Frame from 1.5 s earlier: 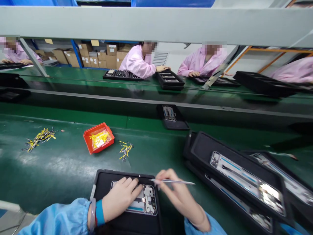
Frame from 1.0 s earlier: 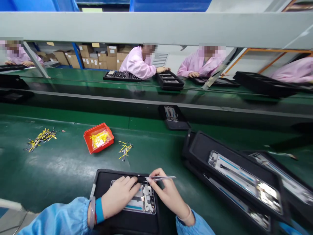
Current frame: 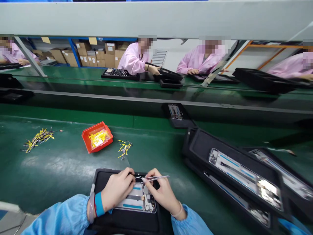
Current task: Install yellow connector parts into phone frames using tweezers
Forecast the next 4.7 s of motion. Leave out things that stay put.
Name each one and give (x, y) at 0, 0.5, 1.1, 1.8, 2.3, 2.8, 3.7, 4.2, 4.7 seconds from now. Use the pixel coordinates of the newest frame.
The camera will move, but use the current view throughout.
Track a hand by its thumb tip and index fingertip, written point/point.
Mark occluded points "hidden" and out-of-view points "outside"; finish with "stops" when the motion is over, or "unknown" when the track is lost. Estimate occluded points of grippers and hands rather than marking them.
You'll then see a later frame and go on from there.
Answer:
metal tweezers: (154, 178) (153, 178) (151, 179) (153, 179) (152, 180) (161, 182) (148, 187) (151, 184) (149, 186)
small connector strip: (137, 177) (137, 179) (135, 182) stops
left hand: (133, 180)/(133, 184) (134, 181)/(133, 184) (132, 183)/(133, 185) stops
right hand: (143, 176)/(146, 182) (141, 179)/(142, 182) (141, 178)/(142, 183) (142, 178)/(145, 182) (141, 178)/(144, 183) (150, 179)/(152, 184) (142, 184)/(139, 192) (145, 181)/(141, 187) (142, 183)/(140, 190)

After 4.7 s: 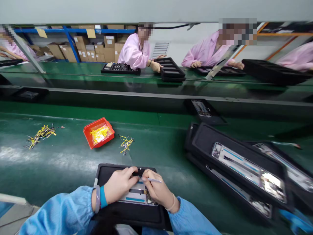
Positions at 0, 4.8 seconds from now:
left hand: (134, 178)/(136, 179) (108, 154)/(113, 152)

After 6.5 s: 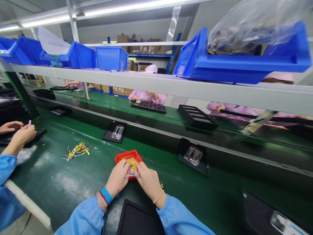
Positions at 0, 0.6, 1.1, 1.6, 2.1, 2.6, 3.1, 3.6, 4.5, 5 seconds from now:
metal tweezers: (134, 176) (139, 162) (135, 166) (141, 165) (144, 170) (185, 203) outside outside outside outside
small connector strip: hidden hidden hidden hidden (134, 165) (159, 207) outside outside stops
left hand: (129, 168)/(134, 169) (125, 166)/(128, 167) (125, 168)/(130, 169) (124, 166)/(129, 163) (132, 173)/(136, 171) (156, 216)/(158, 224) outside outside outside outside
right hand: (137, 169)/(133, 170) (134, 163)/(131, 161) (136, 169)/(132, 168) (140, 166)/(138, 166) (141, 172)/(139, 171) (178, 198)/(175, 211) outside outside outside outside

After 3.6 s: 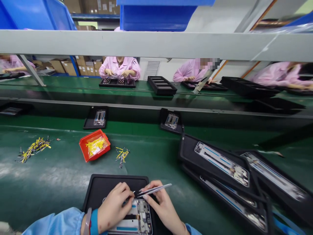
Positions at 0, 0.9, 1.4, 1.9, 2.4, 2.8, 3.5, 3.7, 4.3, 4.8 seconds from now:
metal tweezers: (154, 190) (152, 198) (152, 200) (175, 197) (153, 189) (148, 191) (147, 193) (147, 193) (145, 195) (145, 195)
left hand: (129, 197)/(134, 201) (130, 199)/(135, 204) (134, 206)/(135, 204) (135, 209)/(136, 203) (133, 203)/(134, 206) (126, 201)/(130, 203) (124, 200)/(128, 203) (124, 200)/(127, 203) (125, 197)/(127, 204) (127, 207)/(128, 206)
right hand: (146, 194)/(147, 190) (143, 198)/(143, 201) (143, 199)/(142, 201) (161, 195)/(161, 196) (145, 191)/(146, 189) (140, 194)/(141, 191) (140, 195)/(140, 194) (140, 195)/(140, 195) (136, 196)/(135, 199) (136, 195)/(136, 198)

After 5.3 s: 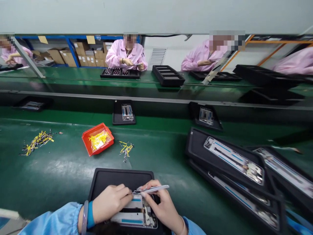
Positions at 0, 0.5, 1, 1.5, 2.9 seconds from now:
metal tweezers: (153, 189) (151, 193) (160, 193) (153, 193) (152, 197)
left hand: (132, 199)/(132, 200) (132, 200)/(132, 200) (134, 201)/(134, 199) (133, 200)/(131, 201) (130, 193)/(132, 194)
right hand: (144, 191)/(145, 191) (142, 192)/(142, 195) (151, 191)/(152, 192) (146, 195)/(145, 194) (147, 195)/(146, 198)

